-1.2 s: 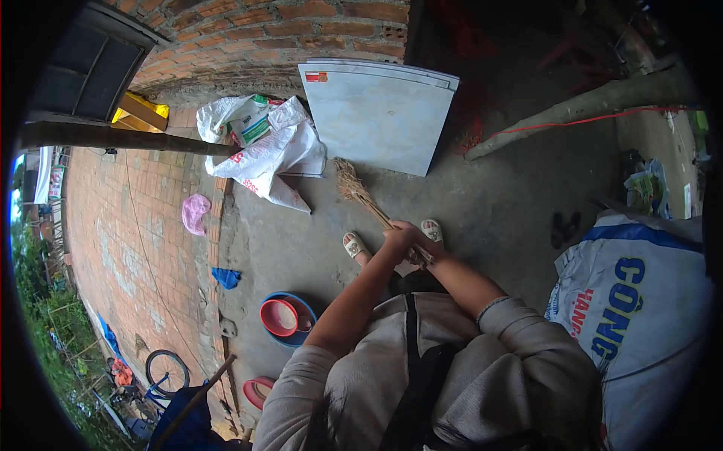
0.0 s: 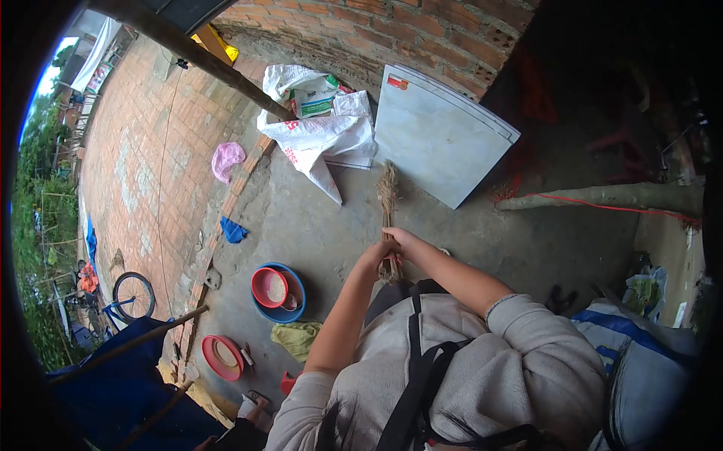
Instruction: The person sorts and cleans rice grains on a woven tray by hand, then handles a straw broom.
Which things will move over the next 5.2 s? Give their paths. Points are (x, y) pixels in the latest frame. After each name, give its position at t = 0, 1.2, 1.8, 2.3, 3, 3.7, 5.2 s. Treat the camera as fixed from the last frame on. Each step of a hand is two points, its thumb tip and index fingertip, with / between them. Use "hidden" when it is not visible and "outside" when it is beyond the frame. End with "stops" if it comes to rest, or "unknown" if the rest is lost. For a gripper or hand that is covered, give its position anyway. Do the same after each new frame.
straw broom: (389, 219) (334, 91) (325, 79) (296, 96) (241, 153) (212, 183) (240, 157)
left hand: (396, 244)/(397, 246) (323, 76)/(335, 75) (311, 63)/(322, 60) (287, 91)/(295, 89) (237, 155)/(241, 154) (183, 189)/(190, 179) (198, 157)/(208, 147)
right hand: (381, 228)/(378, 240) (333, 85)/(329, 91) (325, 78)/(324, 83) (300, 92)/(300, 100) (241, 161)/(251, 165) (220, 182)/(229, 179) (262, 146)/(272, 142)

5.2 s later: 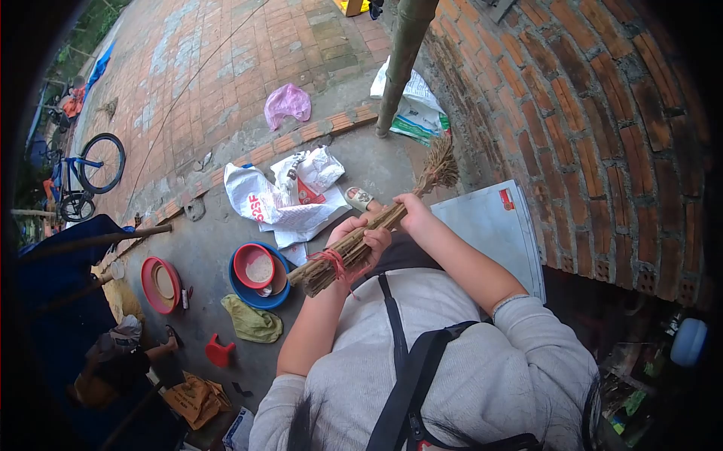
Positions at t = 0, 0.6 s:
straw broom: (382, 221) (357, 182)
left hand: (363, 221)/(387, 222) (365, 202)/(368, 205)
right hand: (391, 200)/(399, 198) (355, 192)/(354, 202)

